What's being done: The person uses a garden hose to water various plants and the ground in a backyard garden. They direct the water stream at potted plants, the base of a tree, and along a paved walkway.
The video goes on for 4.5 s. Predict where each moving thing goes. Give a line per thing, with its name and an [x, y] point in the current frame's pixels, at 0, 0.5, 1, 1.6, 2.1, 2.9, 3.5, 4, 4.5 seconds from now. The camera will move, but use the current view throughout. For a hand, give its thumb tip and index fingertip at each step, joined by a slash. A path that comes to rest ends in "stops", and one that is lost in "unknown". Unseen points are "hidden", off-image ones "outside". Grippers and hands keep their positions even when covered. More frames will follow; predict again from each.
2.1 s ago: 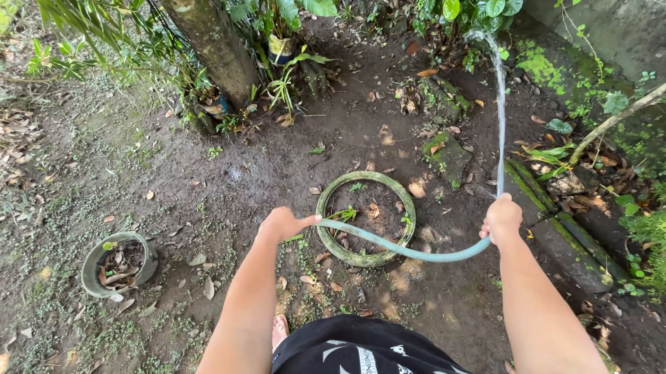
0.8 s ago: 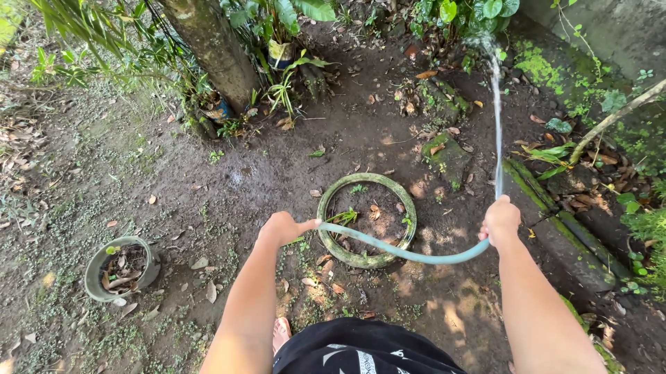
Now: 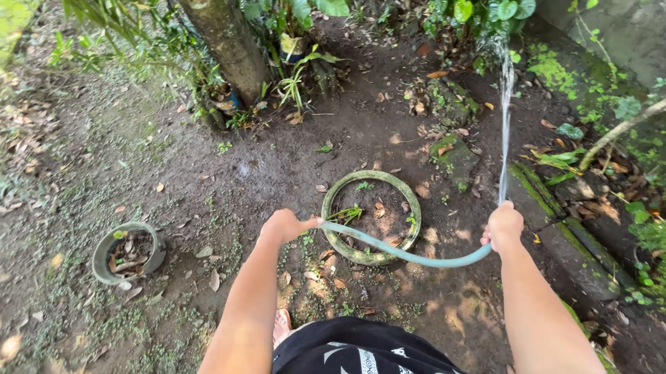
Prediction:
light blue garden hose: [402, 255] [390, 260] [352, 263] [193, 334] outside outside outside outside outside
left hand: [323, 217]/[288, 229] [309, 237]/[277, 249] [263, 252]/[234, 273] outside outside outside unknown
right hand: [509, 209]/[490, 219] [494, 213]/[479, 221] [456, 216]/[450, 220] [283, 249]/[278, 250] [194, 290]/[190, 293] outside outside outside outside

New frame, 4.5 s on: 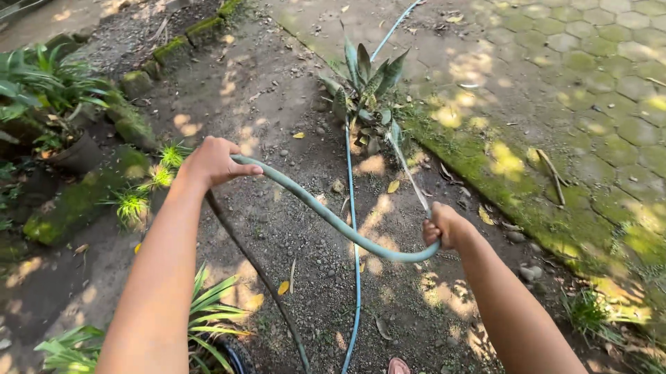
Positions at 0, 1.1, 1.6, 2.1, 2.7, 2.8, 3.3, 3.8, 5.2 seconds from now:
light blue garden hose: [333, 219] [358, 113] [377, 88] [372, 76] [415, 51] [416, 48] [433, 51] [475, 48] [523, 64]
left hand: [261, 174]/[239, 172] [310, 57]/[285, 59] [335, 42]/[310, 39] [334, 25]/[313, 26] outside outside outside outside [602, 3]/outside
right hand: [430, 207]/[426, 221] [442, 138]/[435, 141] [460, 121]/[459, 119] [451, 117]/[454, 116] [494, 113]/[487, 113] [481, 131]/[474, 125] [440, 161]/[437, 149] [476, 162]/[469, 152] [426, 133]/[431, 125]

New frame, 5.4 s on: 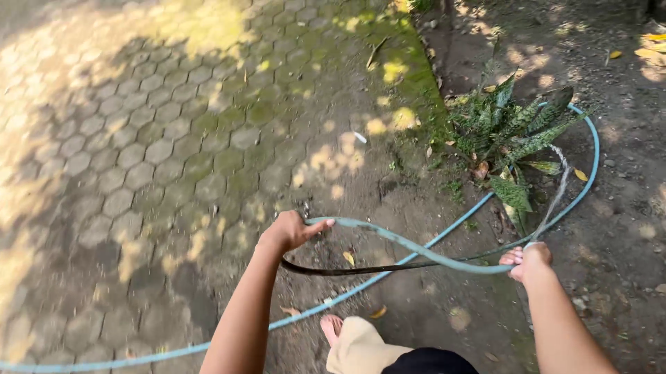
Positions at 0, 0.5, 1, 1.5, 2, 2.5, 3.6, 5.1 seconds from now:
light blue garden hose: [406, 243] [389, 230] [405, 197] [454, 143] [514, 88] [565, 64] [626, 9] outside
left hand: [333, 223]/[296, 235] [328, 167]/[303, 166] [354, 121]/[333, 124] [399, 68]/[368, 67] [462, 13]/[420, 25] outside outside outside
right hand: [533, 246]/[524, 249] [508, 326]/[488, 311] [519, 319]/[502, 300] [586, 262]/[565, 242] outside/[642, 194] outside outside outside

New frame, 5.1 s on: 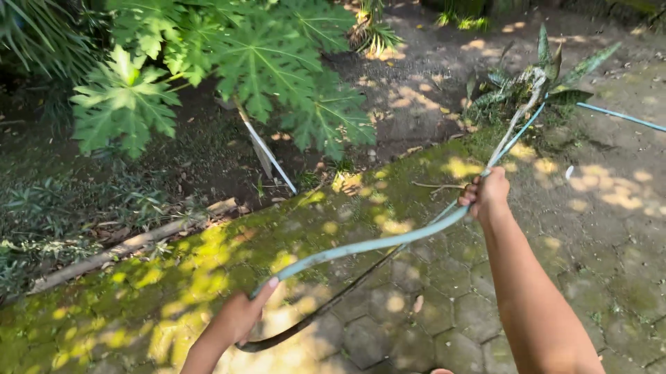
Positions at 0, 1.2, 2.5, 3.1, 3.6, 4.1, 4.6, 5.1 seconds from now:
light blue garden hose: [369, 245] [217, 206] [166, 221] [172, 216] [174, 214] [175, 219] [168, 218] [168, 219]
left hand: [277, 279]/[254, 322] [122, 238]/[86, 280] [85, 231]/[49, 249] [105, 212]/[74, 224] [111, 202]/[89, 215] [119, 206]/[95, 216] [113, 201]/[91, 212] [116, 201]/[91, 210]
right hand: [491, 173]/[484, 178] [361, 138]/[347, 144] [279, 166]/[263, 177] [267, 167]/[257, 176] [269, 172]/[262, 184] [269, 180]/[255, 192] [260, 189]/[252, 193] [262, 190]/[250, 197]

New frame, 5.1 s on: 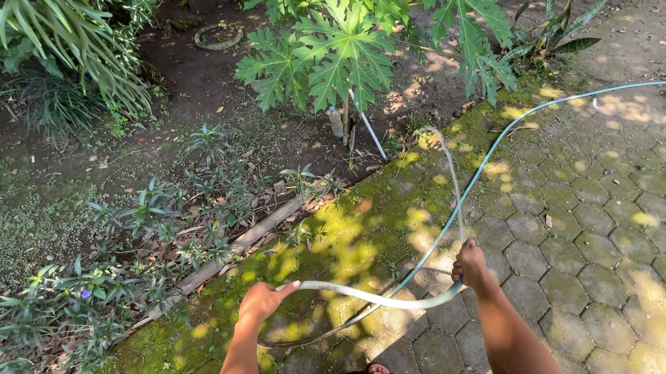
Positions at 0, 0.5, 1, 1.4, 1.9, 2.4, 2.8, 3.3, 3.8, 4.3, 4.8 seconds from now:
light blue garden hose: [375, 298] [376, 300] [376, 301] [378, 302] [380, 309] [382, 302] [377, 309] [377, 315] [373, 315] [374, 319] [373, 322]
left hand: [300, 283]/[272, 300] [301, 286]/[277, 304] [303, 286]/[274, 300] [305, 287]/[275, 302] [308, 290]/[276, 303] [302, 285]/[279, 302] [301, 293]/[273, 313] [299, 297]/[275, 318] [297, 301]/[273, 320] [298, 299]/[276, 316] [297, 302]/[273, 311]
right hand: [468, 245]/[463, 256] [471, 247]/[465, 258] [475, 245]/[464, 258] [471, 250]/[468, 261] [472, 254]/[470, 264] [474, 251]/[471, 256] [469, 247]/[464, 259] [465, 257]/[460, 265] [462, 254]/[454, 264] [454, 253]/[449, 265] [454, 259]/[448, 273]

